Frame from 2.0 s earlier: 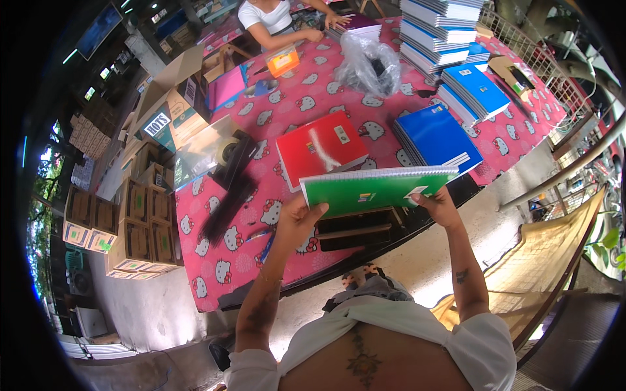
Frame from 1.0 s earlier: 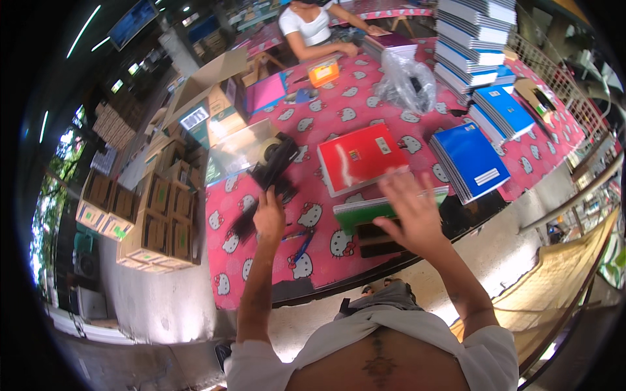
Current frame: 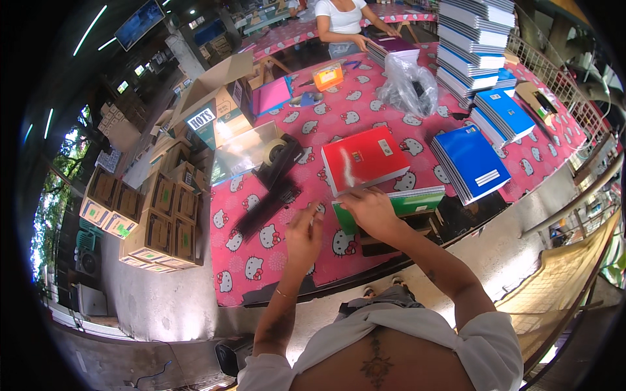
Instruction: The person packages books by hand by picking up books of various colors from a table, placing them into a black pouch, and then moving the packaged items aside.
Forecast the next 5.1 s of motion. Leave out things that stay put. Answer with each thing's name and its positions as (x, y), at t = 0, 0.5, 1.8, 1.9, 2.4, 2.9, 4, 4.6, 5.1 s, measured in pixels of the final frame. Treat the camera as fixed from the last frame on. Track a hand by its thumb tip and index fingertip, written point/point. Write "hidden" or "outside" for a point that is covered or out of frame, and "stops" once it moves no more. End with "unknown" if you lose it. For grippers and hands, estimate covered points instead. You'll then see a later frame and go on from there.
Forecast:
green notebook: (391, 205) (401, 201) (402, 205) (396, 204) (380, 204) (380, 205) (397, 206) (385, 205) (375, 205)
black spiral binding coil: (298, 217) (308, 213) (324, 208) (320, 204) (324, 195) (338, 194) (367, 201) (362, 195) (371, 194)
left hand: (317, 214)/(316, 207) (308, 215)/(313, 211) (337, 210)/(334, 205) (330, 212)/(327, 208) (363, 233)/(345, 204) (363, 215)/(345, 188) (382, 217)/(376, 190) (398, 225)/(388, 195) (407, 232)/(402, 202)
right hand: (344, 206)/(344, 199) (338, 211)/(343, 207) (356, 217)/(347, 208) (357, 213)/(349, 206) (365, 205)/(357, 198) (391, 203)/(387, 193) (417, 211)/(408, 189) (411, 201)/(407, 194) (410, 208)/(403, 193)

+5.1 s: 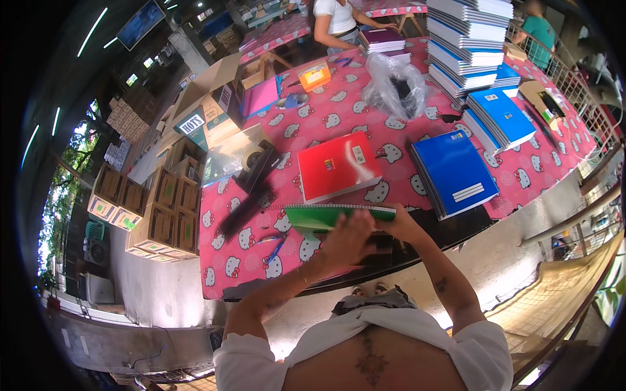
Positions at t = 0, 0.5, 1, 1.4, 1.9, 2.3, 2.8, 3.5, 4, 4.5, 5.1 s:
green notebook: (337, 217) (340, 218) (383, 219) (361, 223) (364, 232) (370, 232) (469, 176) (456, 172) stops
red notebook: (338, 166) (338, 166) (338, 166) (338, 166) (338, 166) (338, 166) (338, 166) (339, 163) (337, 158) (333, 161) (328, 153)
blue-handled pliers: (275, 244) (275, 244) (273, 245) (271, 245) (287, 246) (290, 235) (289, 215) hidden hidden hidden (251, 253)
black spiral binding coil: (335, 206) (340, 204) (392, 215) (359, 210) (363, 222) (366, 222) hidden hidden hidden hidden hidden
left hand: (371, 246)/(366, 216) (389, 254)/(387, 220) (294, 237)/(281, 218) (276, 241)/(275, 235) (289, 232)/(309, 231) (300, 236)/(303, 220) (298, 221)/(296, 208) (337, 193)/(337, 182) (332, 172)/(330, 172) (326, 175)/(327, 174) (292, 164)/(290, 152)
right hand: (371, 224)/(366, 207) (375, 220)/(371, 202) (370, 268)/(381, 249) (331, 247)/(323, 230) (318, 220)/(324, 214) (328, 223)/(331, 214) (487, 156)/(493, 155) (466, 149)/(474, 139) (378, 178)/(381, 169) (371, 168)/(382, 168) (364, 161)/(362, 134)

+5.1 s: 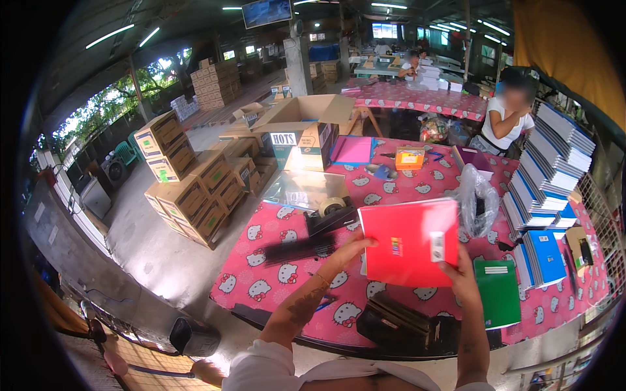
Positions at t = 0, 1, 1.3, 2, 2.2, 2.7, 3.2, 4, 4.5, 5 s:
red notebook: (411, 242) (404, 312) (405, 310) (406, 306) (403, 310) (407, 309) (407, 311) (399, 304) (402, 304) (404, 305)
black spiral binding coil: hidden hidden hidden hidden (304, 253) (324, 279) (329, 275) (342, 273) (357, 278) (362, 279)
left hand: (375, 237)/(375, 224) (372, 308)/(377, 286) (359, 301)/(352, 267) (315, 253)/(316, 247) (330, 251)/(331, 244) (357, 290)/(360, 281) (361, 286)/(362, 275) (380, 297)/(387, 277) (376, 324)/(377, 294) (388, 317)/(391, 285)
right hand: (440, 264)/(448, 241) (417, 334)/(434, 319) (427, 332)/(452, 311) (432, 322)/(452, 307) (384, 317)/(397, 298) (375, 290)/(376, 285) (373, 293)/(376, 288) (398, 299)/(396, 288) (415, 305)/(414, 294) (415, 301)/(416, 292)

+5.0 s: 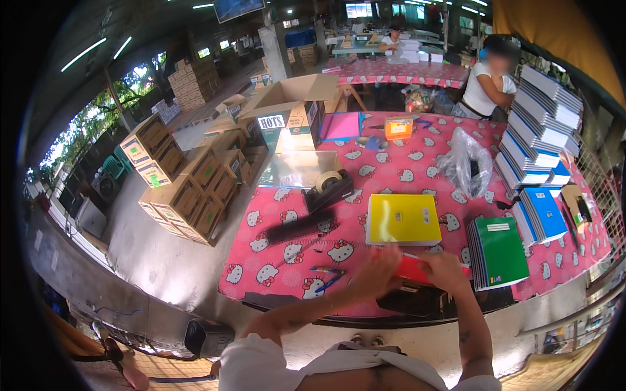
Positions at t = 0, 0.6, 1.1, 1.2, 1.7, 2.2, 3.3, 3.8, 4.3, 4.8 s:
red notebook: (413, 268) (416, 268) (419, 272) (420, 273) (422, 269) (425, 265) (413, 259) (419, 268) (420, 269) (421, 280)
black slotted notebook holder: (411, 298) (411, 298) (411, 298) (411, 298) (411, 298) (411, 298) (411, 298) (406, 292) stops
blue-handled pliers: (329, 278) (329, 278) (329, 278) (329, 278) (329, 278) (329, 278) (329, 278) (329, 278) (332, 280) (360, 278)
black spiral binding coil: (367, 247) (381, 249) (397, 258) (396, 259) (405, 255) (411, 249) (423, 250) (432, 261) (423, 258) (424, 271)
left hand: (399, 283)/(397, 250) (414, 257)/(407, 224) (417, 267)/(416, 257) (415, 267)/(413, 258) (426, 263)/(419, 256) (418, 292)/(420, 262) (464, 280)/(468, 247) (418, 290)/(409, 274) (334, 291)/(330, 272) (354, 269)/(368, 271)
right hand: (423, 262)/(422, 254) (422, 267)/(421, 247) (438, 281)/(437, 272) (437, 279)/(435, 269) (442, 273)/(441, 272) (443, 274)/(444, 273) (448, 281)/(451, 268) (433, 302)/(442, 289) (384, 280)/(387, 263) (384, 261)/(387, 251)

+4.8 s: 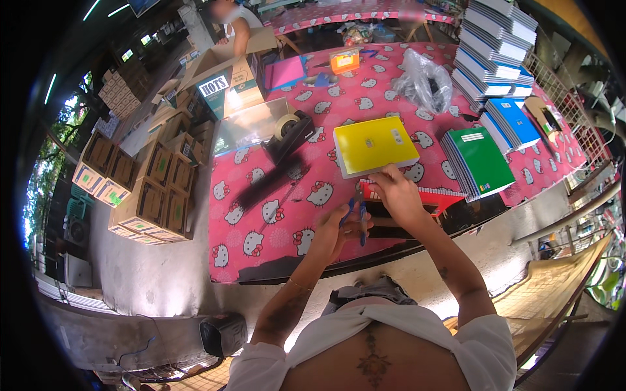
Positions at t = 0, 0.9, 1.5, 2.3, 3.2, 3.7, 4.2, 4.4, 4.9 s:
red notebook: (416, 199) (422, 198) (481, 163) stops
yellow notebook: (376, 145) (376, 145) (376, 145) (379, 142) (372, 139) (397, 119) (436, 182) (405, 188) (404, 194)
blue-handled pliers: (354, 213) (312, 221) stops
left hand: (344, 206)/(358, 204) (394, 193)/(395, 175) (466, 166)/(456, 151) (381, 169)/(383, 159) (378, 157)/(377, 154) (348, 131)/(349, 119) (394, 180)/(397, 167) (373, 198)/(368, 181) (302, 183)/(294, 181)
right hand: (372, 189)/(372, 177) (504, 166)/(511, 159) (500, 183)/(502, 175) (481, 180)/(482, 171) (414, 137)/(409, 137) (433, 153)/(433, 133) (446, 202)/(447, 189) (425, 210)/(430, 190) (451, 198)/(468, 174)

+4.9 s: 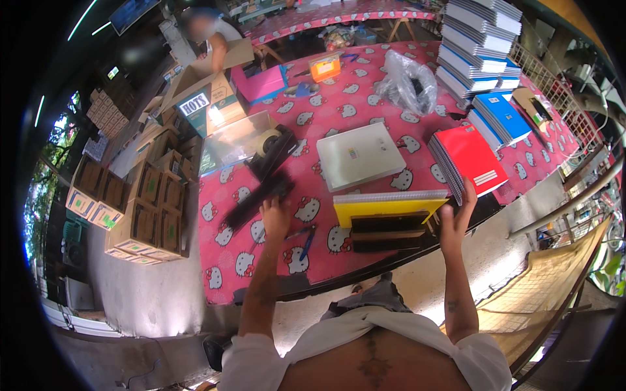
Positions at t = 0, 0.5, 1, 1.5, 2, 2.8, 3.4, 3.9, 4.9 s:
yellow notebook: (389, 207) (392, 204) (391, 205) (389, 205) (382, 204) (380, 200) (387, 202) (382, 202) (369, 204)
black spiral binding coil: (269, 207) (289, 215) (294, 209) (300, 199) (330, 190) (348, 191) (368, 190) (372, 189) (374, 188)
left hand: (285, 200)/(278, 199) (318, 211)/(315, 199) (322, 202)/(318, 195) (332, 203)/(329, 192) (361, 228)/(343, 200) (365, 229)/(355, 199) (384, 218)/(369, 192) (375, 189)/(358, 155) (416, 209)/(409, 173)
right hand: (439, 207)/(456, 179) (341, 199)/(342, 192) (341, 202)/(341, 195) (357, 208)/(345, 197) (367, 201)/(360, 189) (386, 201)/(378, 187) (420, 203)/(430, 161) (408, 203)/(401, 188) (407, 204)/(401, 193)

